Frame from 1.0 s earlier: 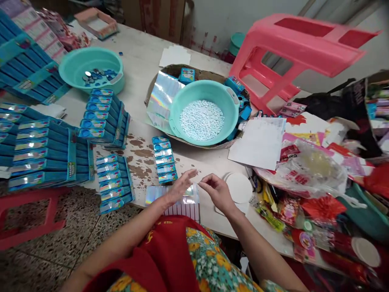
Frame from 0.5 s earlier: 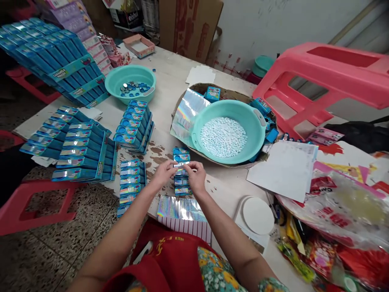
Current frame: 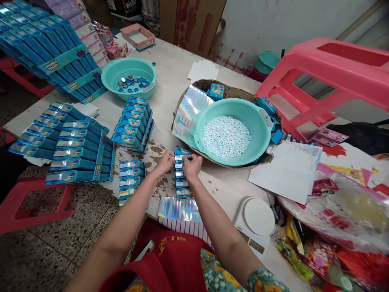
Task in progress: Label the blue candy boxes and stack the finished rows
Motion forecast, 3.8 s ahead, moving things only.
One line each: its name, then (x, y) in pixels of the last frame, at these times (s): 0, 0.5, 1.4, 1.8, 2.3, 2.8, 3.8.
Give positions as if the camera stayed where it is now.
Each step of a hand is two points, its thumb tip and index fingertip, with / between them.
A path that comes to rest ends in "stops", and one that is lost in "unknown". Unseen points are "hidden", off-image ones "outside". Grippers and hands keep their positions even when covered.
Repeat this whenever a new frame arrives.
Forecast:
holographic sticker strip: hidden hidden hidden hidden (208, 210) (216, 206) (177, 151)
left hand: (174, 158)/(174, 156) (167, 179)/(170, 177) (202, 205)/(201, 207) (203, 204)/(202, 207) (203, 204)/(202, 208) (215, 208)/(216, 207) (173, 150)/(175, 149)
right hand: (186, 157)/(186, 158) (197, 164)/(196, 160) (211, 215)/(207, 206) (211, 218)/(208, 212) (210, 221)/(206, 214) (220, 204)/(222, 207) (185, 149)/(183, 149)

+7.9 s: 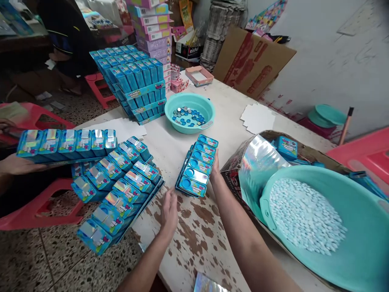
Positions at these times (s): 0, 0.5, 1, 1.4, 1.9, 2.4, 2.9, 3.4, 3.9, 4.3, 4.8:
row of blue candy boxes: hidden (211, 195) (259, 266) stops
holographic sticker sheet: (211, 286) (211, 286) (211, 286) outside outside outside outside outside outside outside outside

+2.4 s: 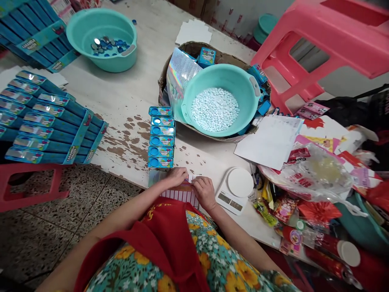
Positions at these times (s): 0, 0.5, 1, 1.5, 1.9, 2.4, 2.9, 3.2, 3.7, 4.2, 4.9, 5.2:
holographic sticker strip: (191, 178) (189, 179) (152, 162) (158, 161) stops
holographic sticker strip: hidden hidden hidden hidden hidden hidden hidden (191, 181) (153, 151) (159, 151) stops
left hand: (187, 174)/(187, 177) (187, 181)/(186, 184) (144, 160)/(146, 160) unknown
right hand: (193, 185)/(191, 185) (192, 178)/(194, 178) (158, 162)/(161, 164) (171, 159)/(177, 156) (186, 183)/(188, 178) (190, 182)/(186, 175) (189, 189)/(187, 189) (194, 180)/(196, 180) (160, 150)/(162, 153) (184, 154)/(188, 149) (183, 183)/(181, 175) (185, 187)/(180, 178)

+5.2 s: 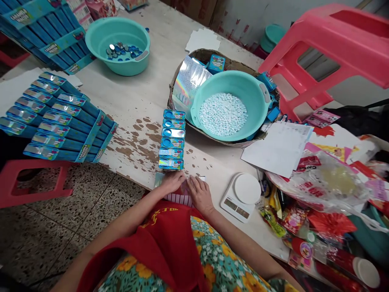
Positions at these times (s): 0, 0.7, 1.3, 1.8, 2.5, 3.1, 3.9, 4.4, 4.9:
holographic sticker strip: hidden (192, 180) (166, 142) (166, 142) (170, 142) stops
holographic sticker strip: hidden hidden hidden hidden hidden hidden (190, 187) (174, 154) (166, 132)
left hand: (185, 177)/(183, 182) (190, 182)/(189, 188) (161, 140)/(160, 139) (161, 137)/(159, 138) (177, 186)/(178, 180) (180, 177)/(178, 182) (180, 178)/(183, 179) (169, 157)/(172, 156) (160, 129)/(161, 129)
right hand: (191, 191)/(187, 180) (197, 178)/(198, 180) (173, 141)/(176, 143) (175, 140)/(180, 141) (188, 189)/(189, 186) (187, 185)/(183, 178) (193, 186)/(193, 188) (182, 151)/(182, 153) (175, 131)/(176, 132)

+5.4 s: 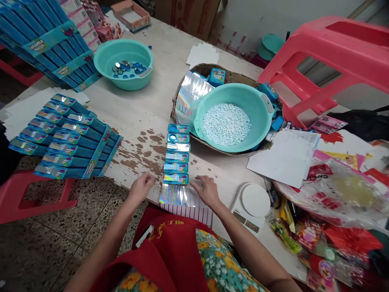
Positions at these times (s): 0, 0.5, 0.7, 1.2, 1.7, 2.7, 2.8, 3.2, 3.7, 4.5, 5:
holographic sticker strip: hidden hidden hidden hidden (188, 208) (172, 138) (172, 137) (176, 136) stops
left hand: (155, 178)/(155, 181) (180, 193)/(179, 196) (179, 192)/(179, 196) (179, 190)/(179, 194) (183, 212)/(183, 193) (167, 134)/(165, 134) (167, 135)/(166, 137) (164, 143)/(158, 146) (178, 200)/(179, 191) (177, 189)/(177, 195) (178, 200)/(178, 200)
right hand: (193, 181)/(196, 178) (192, 194)/(191, 191) (186, 202)/(181, 192) (186, 205)/(183, 203) (194, 210)/(196, 211) (178, 135)/(180, 137) (178, 136)/(184, 136) (189, 139)/(190, 137) (186, 200)/(188, 199) (182, 206)/(179, 204) (187, 196)/(191, 196)

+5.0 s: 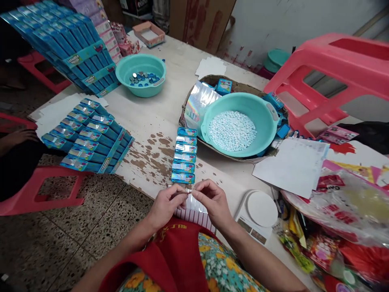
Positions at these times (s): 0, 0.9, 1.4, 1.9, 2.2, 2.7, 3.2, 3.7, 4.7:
row of blue candy boxes: (185, 154) (185, 154) (183, 155) (149, 160) (136, 158) stops
holographic sticker sheet: (191, 208) (191, 208) (191, 208) (191, 208) (191, 208) (189, 207) (198, 214) (197, 209) (199, 211)
holographic sticker strip: (180, 177) (180, 177) (178, 177) (142, 186) (129, 177) stops
holographic sticker strip: (181, 166) (181, 166) (180, 166) (143, 174) (139, 172) (134, 169) stops
holographic sticker strip: (182, 157) (182, 157) (181, 156) (145, 163) (141, 162) (136, 161) stops
holographic sticker strip: (184, 148) (184, 148) (182, 148) (148, 152) (144, 153) (138, 154) stops
holographic sticker strip: (184, 140) (184, 140) (183, 140) (150, 143) (146, 144) (139, 146) stops
holographic sticker strip: (189, 191) (182, 130) (185, 132) (152, 134) (140, 140) stops
left hand: (185, 195)/(185, 196) (177, 131)/(177, 130) (173, 132)/(178, 129) (140, 149)/(149, 146) (135, 151)/(135, 146) (171, 189)/(172, 184) (187, 196)/(188, 198) (187, 195)/(188, 199) (185, 193)/(185, 199)
right hand: (194, 190)/(198, 191) (191, 129)/(194, 128) unknown

